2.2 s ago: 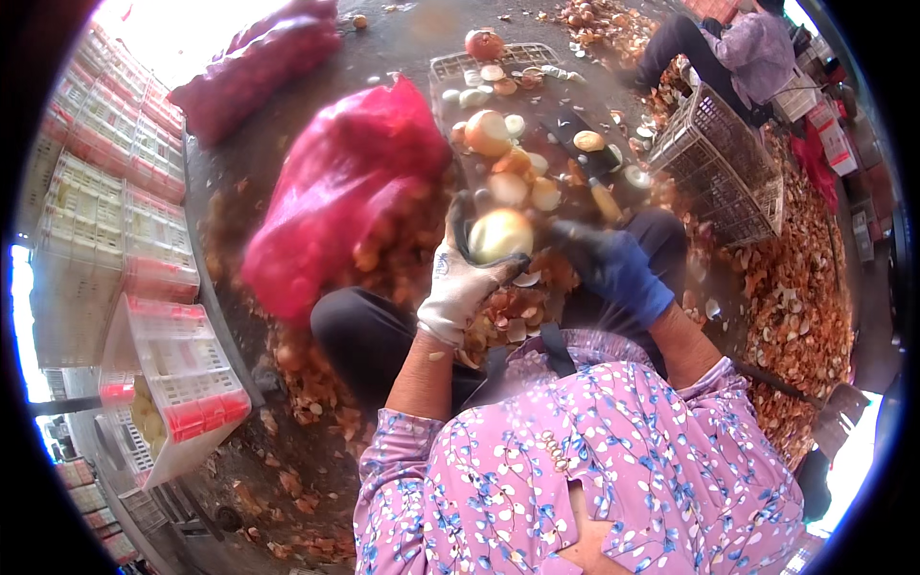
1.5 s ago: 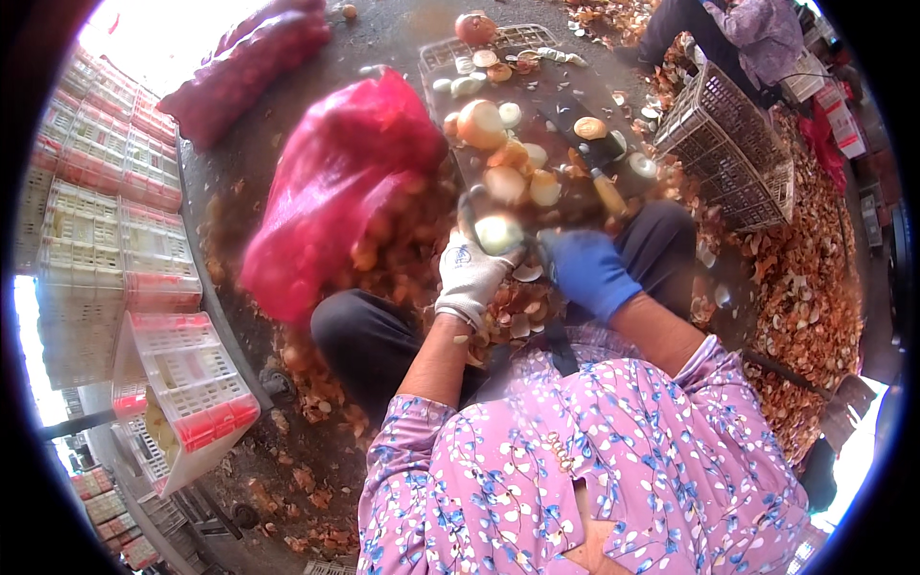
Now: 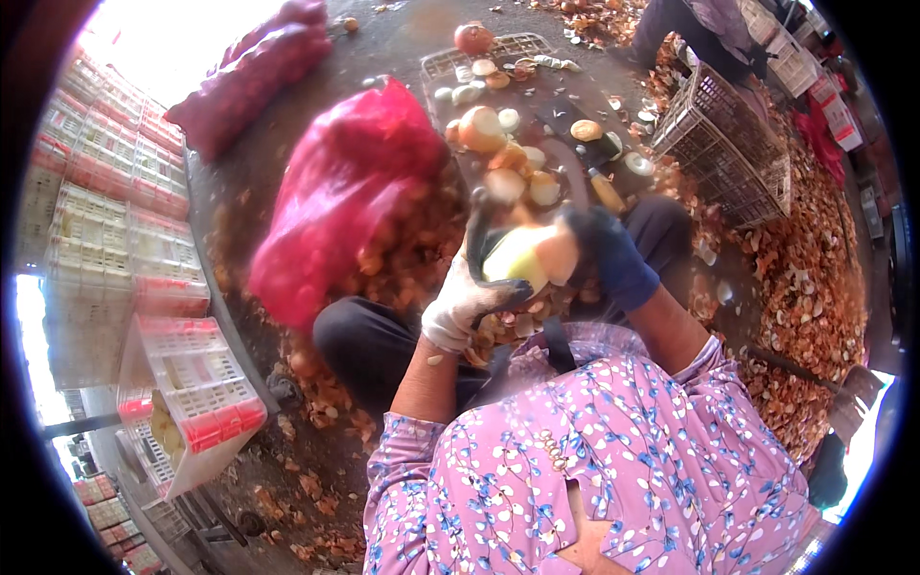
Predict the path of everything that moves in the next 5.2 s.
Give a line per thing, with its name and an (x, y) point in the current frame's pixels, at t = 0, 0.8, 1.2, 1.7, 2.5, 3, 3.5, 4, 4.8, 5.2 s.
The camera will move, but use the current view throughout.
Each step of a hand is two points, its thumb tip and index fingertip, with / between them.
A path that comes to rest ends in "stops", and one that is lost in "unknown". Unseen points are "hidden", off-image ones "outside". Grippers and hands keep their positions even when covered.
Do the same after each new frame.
small pale onion: (517, 260) (444, 242) (195, 326) hidden hidden hidden hidden hidden hidden hidden
large yellow onion: (482, 131) (482, 131) (482, 131) (482, 131) (467, 164) (465, 233) (468, 232) (483, 225) (506, 252) (491, 242)
curved peeling knife: (572, 180) (508, 190) hidden hidden hidden hidden hidden hidden hidden hidden
left hand: (526, 289)/(499, 199) (381, 244)/(452, 199) (167, 359)/(183, 299) (295, 199)/(307, 186) (470, 178)/(441, 150) (478, 247)/(454, 229) (482, 248)/(465, 226) (495, 249)/(451, 216) (508, 242)/(489, 215) (481, 246)/(474, 197)
right hand: (565, 225)/(552, 222) (522, 240)/(510, 220) (561, 218)/(549, 214) (559, 185)/(543, 189) (525, 201)/(517, 208) (515, 247)/(512, 242) (517, 246)/(520, 239) (522, 212)/(523, 220) (523, 225)/(536, 225) (553, 223)/(559, 214)

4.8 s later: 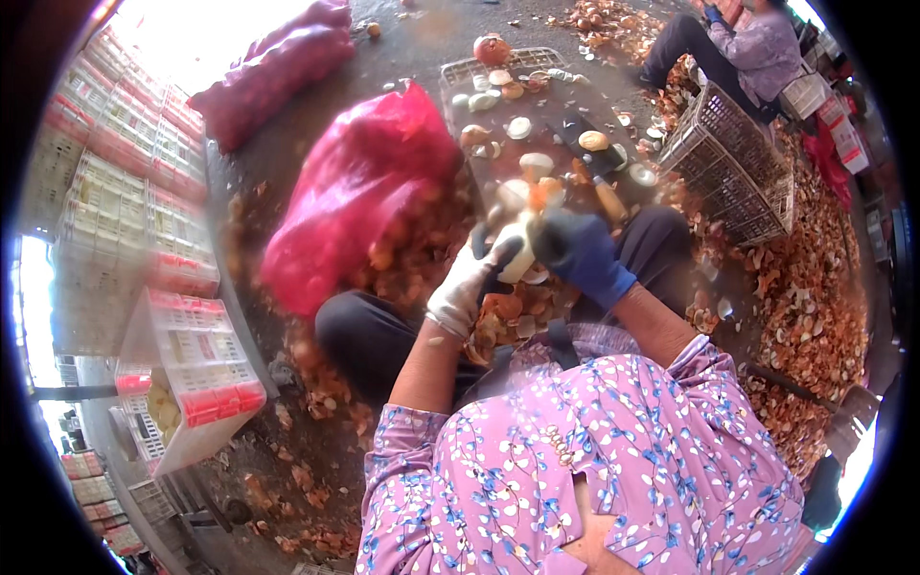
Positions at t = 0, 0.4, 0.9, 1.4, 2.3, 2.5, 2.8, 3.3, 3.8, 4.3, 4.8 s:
large yellow onion: (515, 249) (501, 234) (494, 230) (518, 242) (524, 254) (501, 238) (498, 236) (503, 241) (521, 255) (514, 245) (516, 243)
curved peeling knife: hidden hidden (534, 237) (544, 220) (560, 194) (553, 213) (539, 248) hidden hidden hidden hidden
left hand: (517, 241)/(501, 217) (492, 240)/(488, 197) (495, 236)/(488, 209) (532, 256)/(506, 221) (509, 259)/(515, 210) (484, 238)/(493, 207) (490, 240)/(486, 209) (515, 253)/(476, 205) (517, 243)/(511, 213) (531, 247)/(493, 207) (532, 262)/(484, 213)
right hand: (532, 225)/(544, 227) (561, 227)/(567, 220) (562, 254)/(552, 227) (557, 240)/(571, 251) (557, 217)/(557, 221) (558, 249)/(557, 234) (549, 266)/(547, 235) (552, 238)/(550, 253) (535, 225)/(538, 230) (562, 240)/(562, 226) (556, 258)/(564, 261)

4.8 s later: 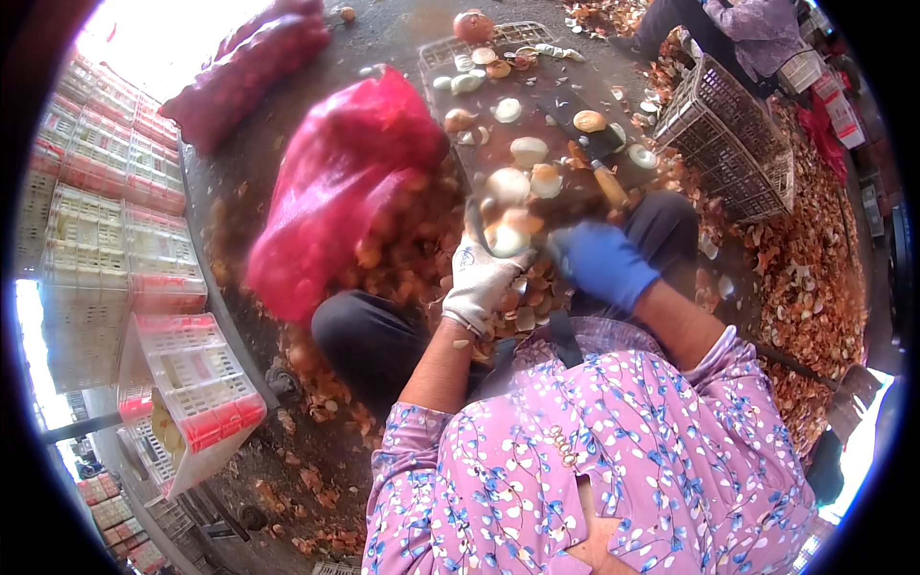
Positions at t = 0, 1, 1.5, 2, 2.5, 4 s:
large yellow onion: (509, 236) (530, 238) (457, 241) (465, 264) (481, 270) (484, 259)
curved peeling knife: hidden (587, 163) (552, 203) (489, 273) hidden (503, 214)
left hand: (527, 252)/(473, 203) (547, 278)/(489, 184) (404, 258)/(462, 207) (446, 305)/(450, 210) (487, 318)/(438, 198) (447, 272)/(477, 224)
right hand: (552, 248)/(561, 250) (578, 185)/(560, 191) (552, 242)/(559, 242) (504, 285)/(501, 199) (545, 218)/(544, 170) (516, 238)/(520, 192)

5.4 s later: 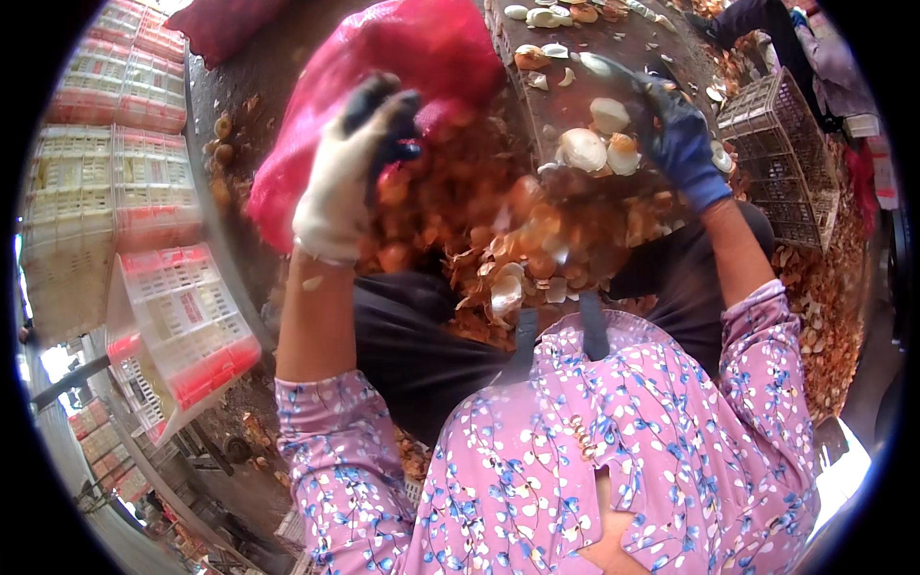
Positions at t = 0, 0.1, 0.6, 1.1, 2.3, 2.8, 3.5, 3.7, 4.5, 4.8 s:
curved peeling knife: (632, 81) (611, 78) stops
thick onion peel pieces: (598, 142) (598, 142) (598, 142) (598, 142) (598, 142) (598, 142) (598, 142) (598, 142) (595, 135) (557, 246)
left hand: (400, 104)/(399, 90) (382, 96)/(383, 81) (415, 82)/(393, 64) (476, 108)/(434, 63) (463, 152)/(433, 95) (436, 165)/(417, 113) (458, 163)/(431, 108) (456, 164)/(424, 113) (443, 165)/(417, 130) (460, 205)/(451, 182)
right hand: (626, 111)/(631, 84) (581, 148)/(584, 112) (488, 249)/(492, 201) (520, 301)/(521, 269) (549, 322)/(539, 310) (641, 237)/(648, 233) (564, 354)/(562, 344) (628, 325)/(629, 317) (579, 128)/(588, 103) (587, 166)/(591, 151)

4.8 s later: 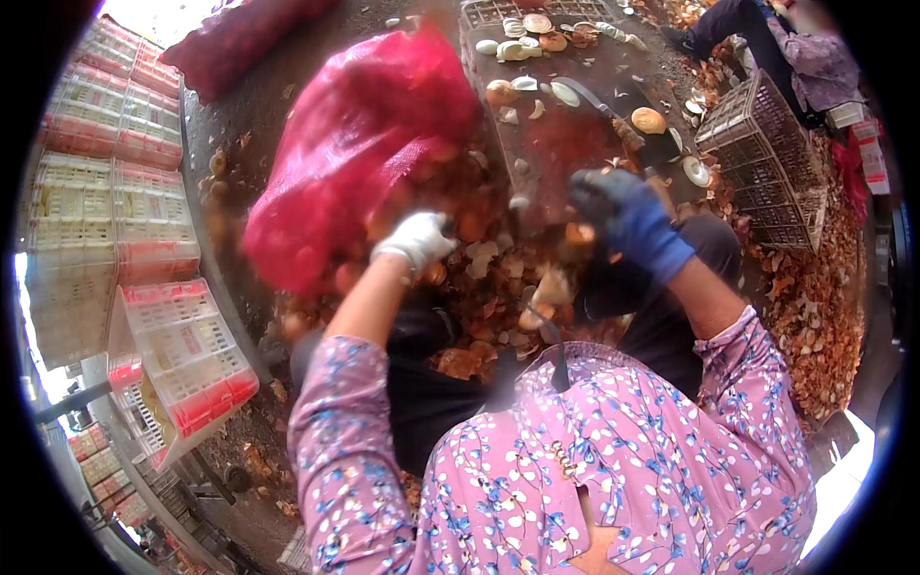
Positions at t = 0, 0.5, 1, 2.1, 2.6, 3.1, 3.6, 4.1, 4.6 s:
black cleaver with wooden handle: (647, 141) (648, 151) (639, 140) (519, 204) (533, 231) (537, 213) (548, 205) (541, 201) (527, 189)
brown onion: hidden hidden (453, 267) (526, 205) (516, 202) (516, 203) (511, 200) (520, 220) (529, 217)
left hand: (455, 240)/(446, 217) (482, 262)/(463, 233) (453, 249)/(439, 246) (516, 222)/(490, 179) (513, 233)/(495, 202) (523, 230)/(489, 185) (531, 214)/(486, 179) (502, 207)/(486, 200) (526, 237)/(499, 193)
right hand: (580, 202)/(584, 185) (649, 188)/(664, 162) (653, 177)/(665, 147) (577, 260)/(578, 232) (586, 283)/(589, 260) (571, 251)/(577, 246) (583, 261)/(579, 255) (574, 258)/(566, 247) (572, 250)/(564, 231)

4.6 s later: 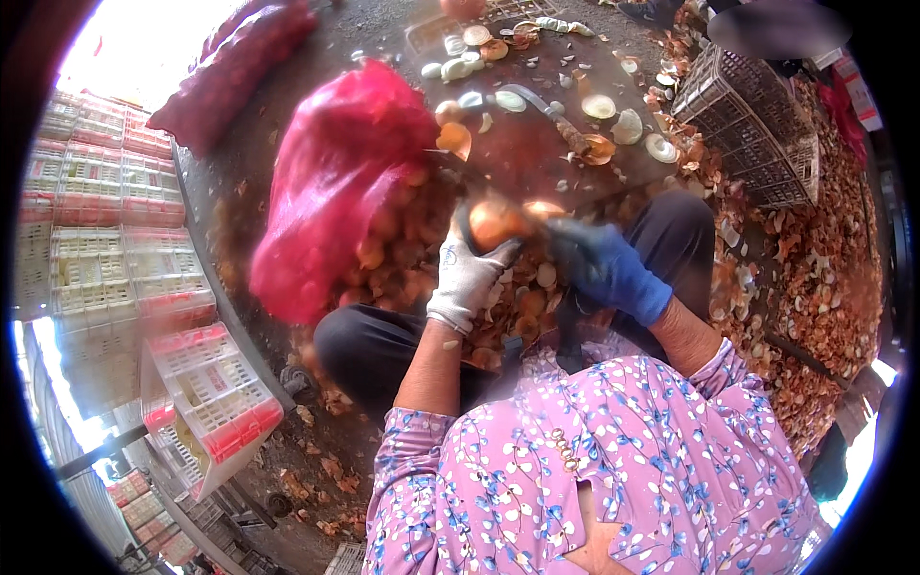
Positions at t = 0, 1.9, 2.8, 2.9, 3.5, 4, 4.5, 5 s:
black cleaver with wooden handle: (496, 197) (526, 234) (526, 149) (524, 150) (521, 147) (518, 223) (469, 223) (467, 219)
brown onion: (497, 224) (477, 223) (508, 124) stops
brown onion: hidden hidden hidden hidden (460, 256) (481, 221) (488, 217) (496, 221)
left hand: (513, 241)/(480, 204) (503, 236)/(468, 196) (437, 295)/(416, 292) (448, 293)/(415, 289) (441, 250)/(461, 245) (500, 250)/(457, 203) (505, 243)/(486, 217) (514, 253)/(483, 208)
right hand: (553, 248)/(544, 230) (583, 268)/(596, 257) (566, 199)/(567, 188) (568, 200)/(569, 189) (566, 194)/(564, 185) (536, 238)/(526, 219) (534, 249)/(525, 224) (531, 247)/(534, 237)

